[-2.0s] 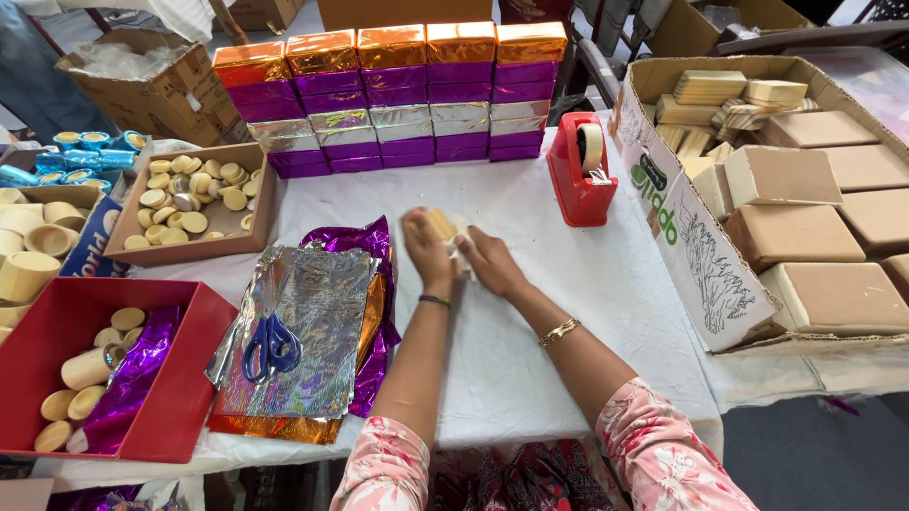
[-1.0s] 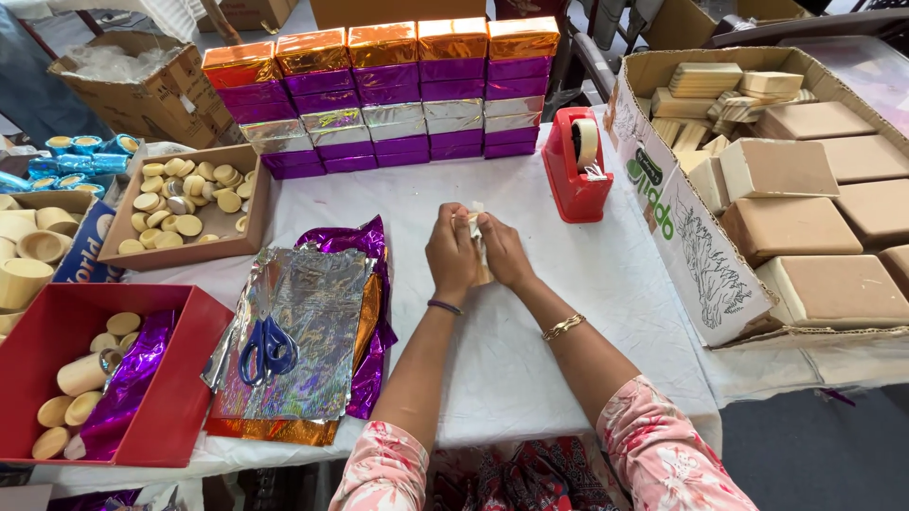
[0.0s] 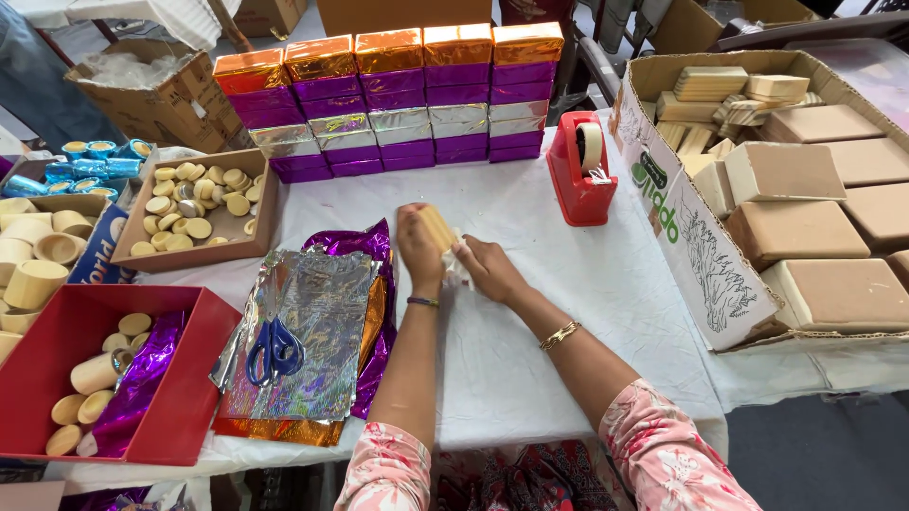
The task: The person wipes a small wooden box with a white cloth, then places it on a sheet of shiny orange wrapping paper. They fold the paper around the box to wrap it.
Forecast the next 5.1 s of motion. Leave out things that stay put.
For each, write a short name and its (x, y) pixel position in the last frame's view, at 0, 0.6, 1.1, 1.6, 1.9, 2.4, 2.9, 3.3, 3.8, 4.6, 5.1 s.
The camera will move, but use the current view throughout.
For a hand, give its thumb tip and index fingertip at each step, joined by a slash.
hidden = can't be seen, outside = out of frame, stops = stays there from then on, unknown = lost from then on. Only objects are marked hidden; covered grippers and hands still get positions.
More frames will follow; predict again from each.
small wooden box: (435, 230) (429, 234) (437, 231) (473, 252) (426, 234) (470, 228) (504, 260) (469, 223) (454, 221) (432, 233) (461, 234)
white cloth: (454, 261) (452, 265) (454, 260) (476, 240) (450, 264) (499, 219) (523, 212) (471, 236) (476, 238) (455, 253) (475, 229)
left hand: (408, 212)/(427, 213) (399, 215)/(417, 216) (414, 212)/(429, 214) (467, 218)/(466, 214) (401, 213)/(409, 213) (460, 216)/(449, 199) (507, 256)/(505, 228) (460, 218)/(456, 197) (450, 215)/(436, 189) (421, 215)/(410, 202) (445, 219)/(454, 210)
right hand: (456, 242)/(462, 255) (453, 246)/(459, 264) (459, 238)/(456, 256) (482, 222)/(469, 228) (452, 247)/(460, 262) (508, 208)/(490, 220) (542, 199)/(525, 208) (479, 233)/(481, 199) (481, 226)/(482, 197) (455, 241)/(448, 210) (476, 228)/(484, 210)

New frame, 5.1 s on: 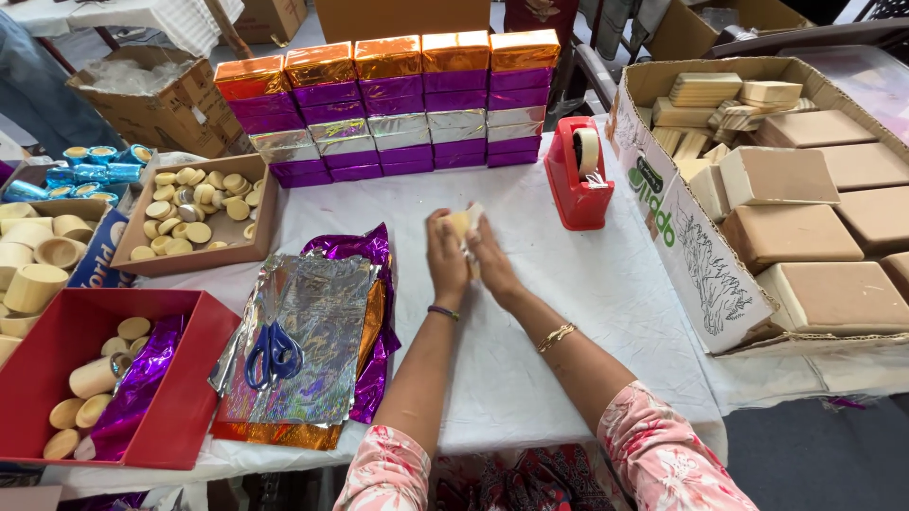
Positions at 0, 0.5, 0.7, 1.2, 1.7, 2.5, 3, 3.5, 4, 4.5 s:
small wooden box: (459, 237) (482, 252) (473, 242) (478, 252) (445, 231) (485, 256) (459, 238) (437, 231) (472, 253) (472, 248)
white cloth: (473, 231) (495, 216) (483, 221) (487, 221) (462, 251) (493, 216) (470, 239) (455, 251) (484, 216) (481, 218)
left hand: (443, 222)/(452, 213) (473, 224)/(474, 216) (461, 221)/(464, 213) (472, 224)/(472, 217) (434, 217)/(435, 209) (479, 226)/(477, 222) (450, 222)/(449, 215) (423, 217)/(423, 210) (468, 222)/(467, 218) (466, 221)/(466, 219)
right hand: (474, 231)/(482, 213) (498, 219)/(492, 200) (491, 221)/(477, 206) (493, 220)/(487, 203) (461, 238)/(464, 218) (499, 214)/(494, 200) (467, 234)/(469, 212) (453, 245)/(450, 225) (485, 218)/(476, 206) (483, 221)/(475, 208)

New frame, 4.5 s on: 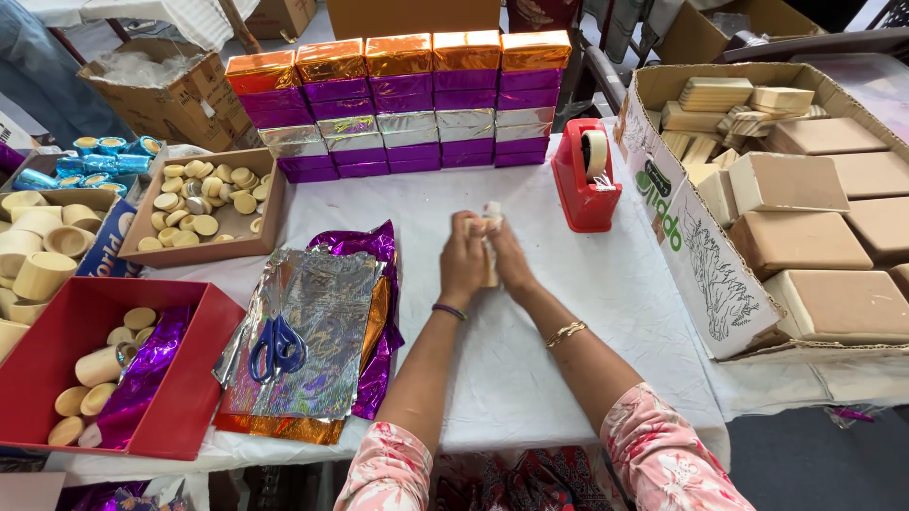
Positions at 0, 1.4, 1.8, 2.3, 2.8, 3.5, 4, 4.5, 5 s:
small wooden box: (481, 248) (485, 252) (442, 231) (483, 257) (472, 249) (484, 256) (440, 236) (508, 261) (479, 236)
white cloth: (491, 219) (491, 220) (460, 249) (494, 217) (480, 226) (491, 214) (468, 246) (526, 208) (492, 259)
left hand: (477, 221)/(476, 219) (468, 225)/(467, 221) (427, 215)/(433, 211) (487, 225)/(479, 224) (458, 218)/(458, 217) (479, 225)/(472, 223) (423, 217)/(415, 222) (514, 250)/(510, 245) (463, 221)/(461, 210)
right hand: (494, 221)/(485, 209) (494, 225)/(485, 212) (459, 248)/(470, 233) (496, 221)/(485, 210) (480, 231)/(472, 217) (492, 223)/(485, 208) (473, 236)/(477, 216) (529, 210)/(519, 203) (493, 233)/(494, 212)

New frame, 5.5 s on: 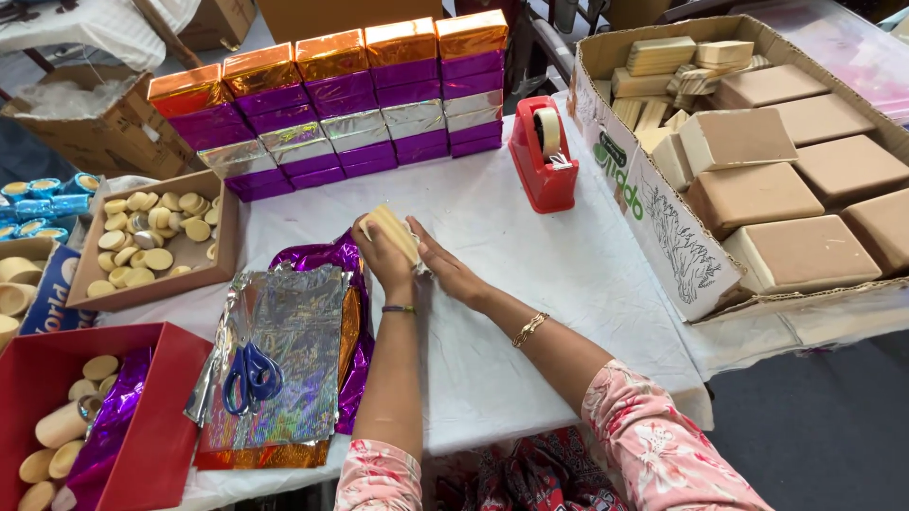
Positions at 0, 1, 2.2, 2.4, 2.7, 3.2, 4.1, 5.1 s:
small wooden box: (393, 237) (457, 251) (438, 246) (403, 242) (437, 249) (434, 244) (415, 243) (418, 244)
white cloth: (416, 250) (465, 217) (453, 232) (432, 266) (445, 241) (449, 240) (436, 247) (437, 255)
left hand: (366, 225)/(370, 215) (439, 226)/(448, 215) (415, 225)/(422, 216) (384, 228)/(394, 219) (417, 225)/(430, 218) (412, 222)/(422, 211) (404, 222)/(412, 212) (398, 227)/(410, 221)
right hand: (420, 244)/(411, 219) (470, 209)/(471, 180) (452, 224)/(446, 215) (430, 252)/(419, 245) (448, 227)/(443, 218) (451, 227)/(447, 222) (438, 237)/(434, 233) (436, 236)/(430, 229)

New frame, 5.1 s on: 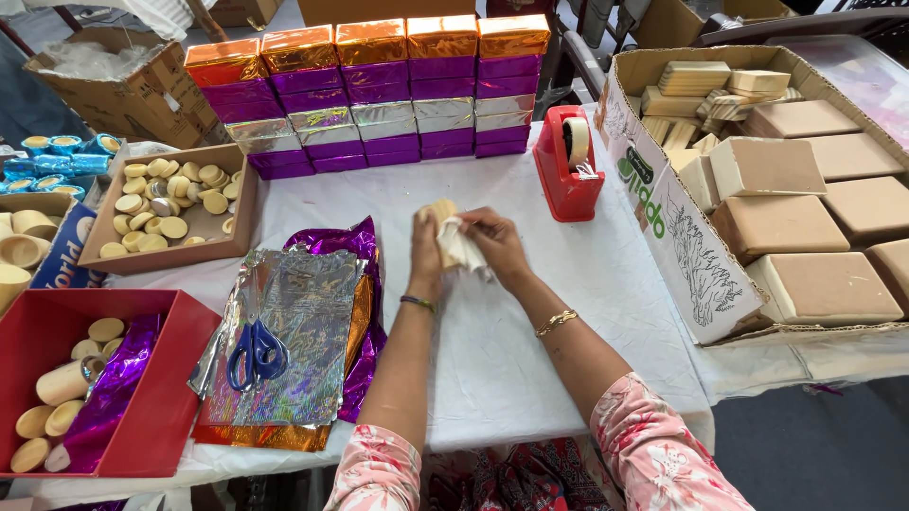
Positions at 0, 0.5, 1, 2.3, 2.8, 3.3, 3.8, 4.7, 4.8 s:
small wooden box: (440, 233) (421, 225) (424, 222) (451, 234) (419, 232) (409, 230) (413, 230) (435, 234) (448, 237)
white cloth: (460, 246) (444, 262) (442, 257) (452, 227) (430, 247) (429, 241) (429, 239) (450, 225) (459, 219)
left hand: (423, 213)/(435, 209) (395, 207)/(404, 200) (406, 205)/(420, 198) (428, 206)/(445, 205) (391, 207)/(410, 207) (386, 204)/(403, 200) (396, 205)/(412, 211) (417, 208)/(427, 208) (432, 209)/(441, 211)
right hand: (461, 226)/(456, 219) (445, 241)/(438, 235) (445, 238)/(435, 230) (465, 233)/(454, 213) (444, 247)/(432, 233) (437, 253)/(432, 247) (433, 250)/(428, 231) (451, 234)/(449, 218) (460, 228)/(461, 213)

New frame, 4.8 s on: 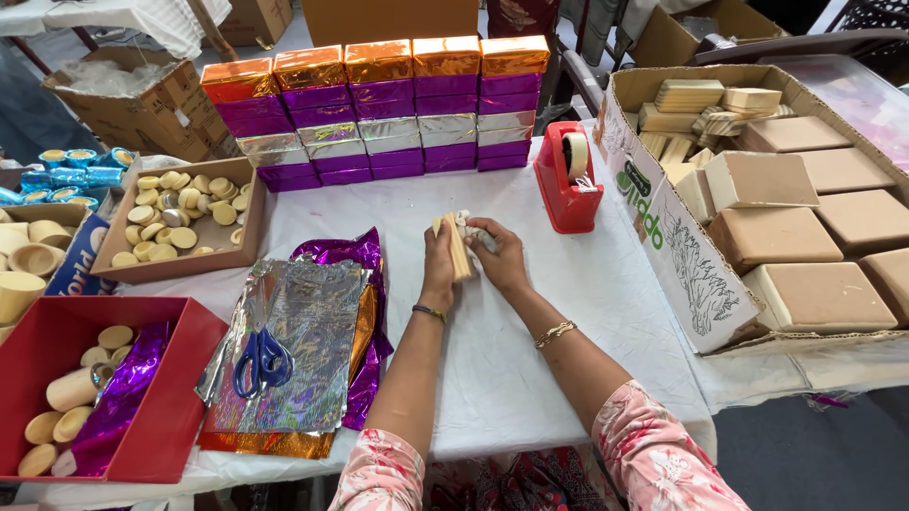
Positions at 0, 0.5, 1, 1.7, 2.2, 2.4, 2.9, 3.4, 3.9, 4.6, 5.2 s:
small wooden box: (454, 247) (433, 240) (416, 240) (444, 248) (443, 248) (435, 243) (450, 244) (453, 247) (460, 249) (439, 242) (427, 240)
white cloth: (466, 230) (447, 245) (434, 256) (458, 241) (460, 241) (445, 243) (469, 233) (470, 231) (475, 227) (457, 244) (450, 256)
left hand: (440, 220)/(448, 222) (409, 217)/(427, 219) (391, 218)/(420, 220) (420, 215)/(452, 219) (421, 214)/(452, 221) (418, 213)/(434, 218) (443, 215)/(456, 219) (445, 218)/(463, 224) (449, 219)/(467, 230) (427, 213)/(451, 221) (408, 214)/(431, 218)
right hand: (467, 239)/(467, 224) (450, 252)/(446, 237) (440, 268)/(434, 257) (459, 248)/(456, 233) (458, 247)/(456, 232) (448, 256)/(443, 242) (467, 241)/(467, 224) (467, 238)/(469, 223) (471, 233)/(475, 218) (458, 250)/(458, 237) (448, 264)/(445, 249)

